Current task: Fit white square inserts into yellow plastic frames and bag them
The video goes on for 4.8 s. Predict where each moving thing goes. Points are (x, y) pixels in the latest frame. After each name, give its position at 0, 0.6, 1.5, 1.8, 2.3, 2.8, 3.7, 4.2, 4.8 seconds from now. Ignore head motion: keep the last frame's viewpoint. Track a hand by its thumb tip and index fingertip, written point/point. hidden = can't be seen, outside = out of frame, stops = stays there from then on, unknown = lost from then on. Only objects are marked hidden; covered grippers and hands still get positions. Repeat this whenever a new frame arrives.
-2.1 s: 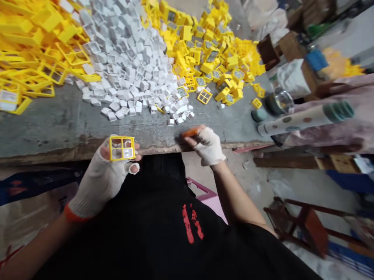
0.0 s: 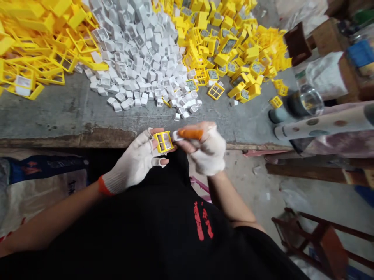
yellow four-cell plastic frame: (164, 142) (164, 150) (157, 142) (158, 144) (160, 146) (158, 146) (154, 145) (162, 150) (151, 147)
yellow plastic housing: hidden hidden hidden hidden hidden (253, 81) (229, 99) (208, 120) (164, 146)
white square insert: (168, 145) (165, 146) (161, 147) (162, 149) (164, 152) (161, 151) (157, 150) (164, 155) hidden
white square insert: (167, 138) (168, 144) (162, 139) (163, 140) (165, 144) (163, 144) (158, 143) (165, 147) hidden
white square insert: (176, 136) (165, 153) (153, 146) (154, 147) (156, 149) (154, 148) (149, 148) (157, 152) hidden
white square insert: hidden hidden hidden (191, 115) (192, 119) (179, 126) (151, 140) (159, 144) hidden
left hand: (163, 138)/(159, 132) (162, 148)/(159, 140) (160, 137)/(153, 134) (159, 137)/(154, 135) (157, 137)/(162, 139) unknown
right hand: (180, 136)/(177, 132) (169, 158)/(163, 157) (190, 113)/(190, 110) (198, 119)/(190, 115) (187, 123)/(185, 120) (178, 143)/(170, 142) (226, 101)/(230, 92) (208, 110)/(199, 109) (164, 162)/(158, 133)

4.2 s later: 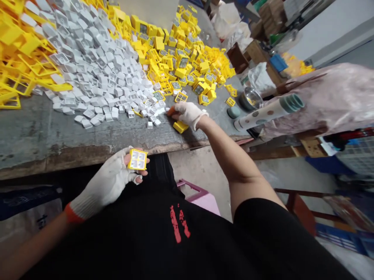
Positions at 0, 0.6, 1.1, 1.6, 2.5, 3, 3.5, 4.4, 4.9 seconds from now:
yellow four-cell plastic frame: (138, 159) (127, 159) (123, 164) (124, 167) hidden hidden hidden hidden hidden
yellow four-cell plastic frame: (181, 98) (181, 98) (181, 98) (181, 98) (181, 98) (181, 98) (163, 114) (116, 154) (130, 155)
yellow plastic housing: (181, 126) (137, 156) (133, 161) (123, 159) hidden hidden hidden hidden hidden
white square insert: hidden hidden hidden hidden hidden hidden hidden (156, 128) (139, 157)
left hand: (138, 153)/(138, 153) (129, 151)/(132, 144) (128, 156)/(132, 150) (126, 168)/(125, 152) unknown
right hand: (178, 117)/(171, 117) (140, 170)/(131, 145) (136, 173)/(122, 150) (123, 175)/(123, 148) unknown

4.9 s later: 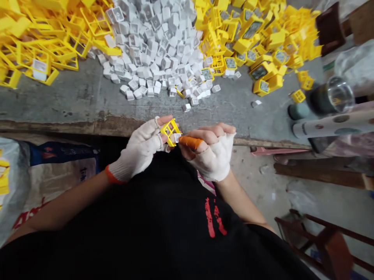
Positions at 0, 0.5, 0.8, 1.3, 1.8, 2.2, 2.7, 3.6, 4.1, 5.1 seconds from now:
yellow four-cell plastic frame: (171, 132) (170, 139) (169, 142) (158, 134) (160, 134) (167, 141) (166, 151) (161, 137) (165, 133) (166, 134)
white square insert: (175, 138) (170, 151) (173, 149) (156, 139) (157, 138) (163, 145) (161, 153) (156, 140) (162, 138) (164, 139)
white square insert: (186, 107) (186, 107) (186, 107) (186, 107) (187, 120) (180, 139) (173, 149) (167, 135) (169, 128) hidden
right hand: (180, 140)/(177, 142) (173, 149)/(174, 149) (175, 149)/(175, 149) (187, 123)/(179, 117) (185, 125)/(184, 114) (180, 143)/(175, 136) (184, 155)/(168, 152) (200, 94)/(199, 85) (177, 141)/(174, 134) (167, 129)/(166, 124)

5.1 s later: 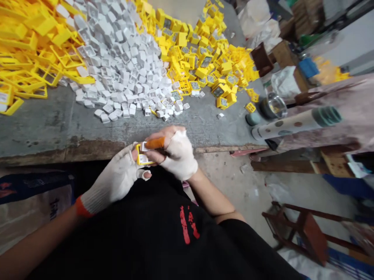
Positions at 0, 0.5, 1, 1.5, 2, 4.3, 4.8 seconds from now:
yellow four-cell plastic frame: (144, 154) (147, 152) (144, 146) (147, 145) (142, 149) hidden hidden
white square insert: (143, 159) (144, 156) (141, 150) (144, 149) (139, 154) hidden hidden
left hand: (145, 148)/(146, 146) (148, 146)/(148, 144) (144, 142)/(142, 140) (148, 139)/(146, 140) (140, 143)/(140, 144) unknown
right hand: (145, 149)/(144, 144) (146, 152)/(143, 145) (191, 91)/(188, 85) (197, 125)/(192, 121) (184, 138)/(181, 123) unknown

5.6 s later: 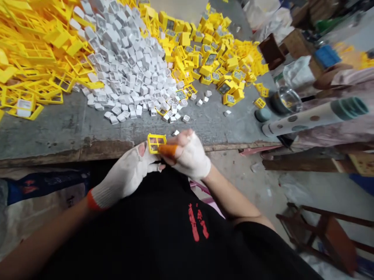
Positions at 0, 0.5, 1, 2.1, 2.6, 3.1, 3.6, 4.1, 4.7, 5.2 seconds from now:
yellow four-cell plastic frame: (157, 144) (152, 147) (157, 153) (157, 155) (155, 155) (153, 154) (150, 153) (146, 155) (154, 158) (154, 155)
white square insert: hidden hidden (155, 149) (154, 152) (151, 152) (149, 151) (146, 151) (143, 153) (150, 155) (151, 151)
white square insert: hidden hidden hidden (164, 156) (159, 158) (157, 157) (154, 156) (157, 153) (157, 162) (158, 160)
white square insert: (176, 133) (176, 133) (176, 133) (176, 133) (176, 133) (176, 133) (176, 133) (176, 133) (176, 133) (171, 148)
left hand: (154, 142)/(166, 145) (154, 144)/(154, 140) (157, 148)/(159, 146) (160, 157)/(155, 146) (157, 154)/(154, 145) (155, 154)/(151, 144) (151, 155)/(147, 144) (147, 156)/(145, 145) (153, 155)/(152, 149) (153, 150)/(153, 147)
right hand: (161, 152)/(156, 150) (185, 123)/(188, 116) (156, 157)/(153, 152) (166, 158)/(161, 159) (173, 161)/(166, 159) (170, 160)/(165, 156) (156, 162)/(158, 156) (157, 159)/(158, 156) (173, 155)/(167, 150) (172, 151)/(171, 146)

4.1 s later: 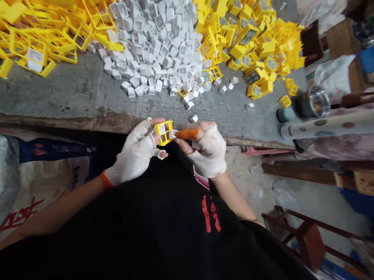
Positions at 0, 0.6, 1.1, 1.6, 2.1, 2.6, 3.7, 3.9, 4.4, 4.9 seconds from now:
yellow four-cell plastic frame: (165, 132) (171, 137) (171, 134) (171, 149) (160, 130) (167, 147) (163, 128) stops
yellow plastic housing: hidden hidden hidden hidden hidden hidden (207, 101) (200, 117) (192, 115) (175, 128)
white square insert: (161, 129) (168, 133) (168, 130) (171, 142) (156, 125) hidden (160, 123) (161, 125) (160, 127) hidden
white square insert: (174, 134) (174, 142) (174, 140) (172, 155) (163, 136) (170, 149) (166, 133) (168, 134) (166, 139) hidden
white square insert: (194, 118) (194, 118) (190, 129) (175, 148) (165, 127) hidden (168, 124) (169, 125) (168, 130) hidden
white square insert: hidden hidden hidden (192, 104) (188, 103) hidden (173, 128) (170, 132) (163, 138) hidden
left hand: (168, 132)/(163, 122) (173, 133)/(169, 128) (171, 129)/(169, 126) (174, 141)/(173, 142) (160, 125)/(160, 123) (166, 133)/(172, 136) (169, 125)/(159, 121) (167, 124)/(161, 122) (164, 126)/(164, 124) (167, 127)/(167, 120)
right hand: (173, 139)/(173, 137) (189, 139)/(182, 132) (190, 133)/(188, 128) (182, 150)/(169, 148) (189, 106)/(185, 104) (164, 141)/(155, 139) (202, 104)/(211, 89) (195, 127)/(206, 115) (188, 127)/(184, 106) (168, 142)/(161, 115)

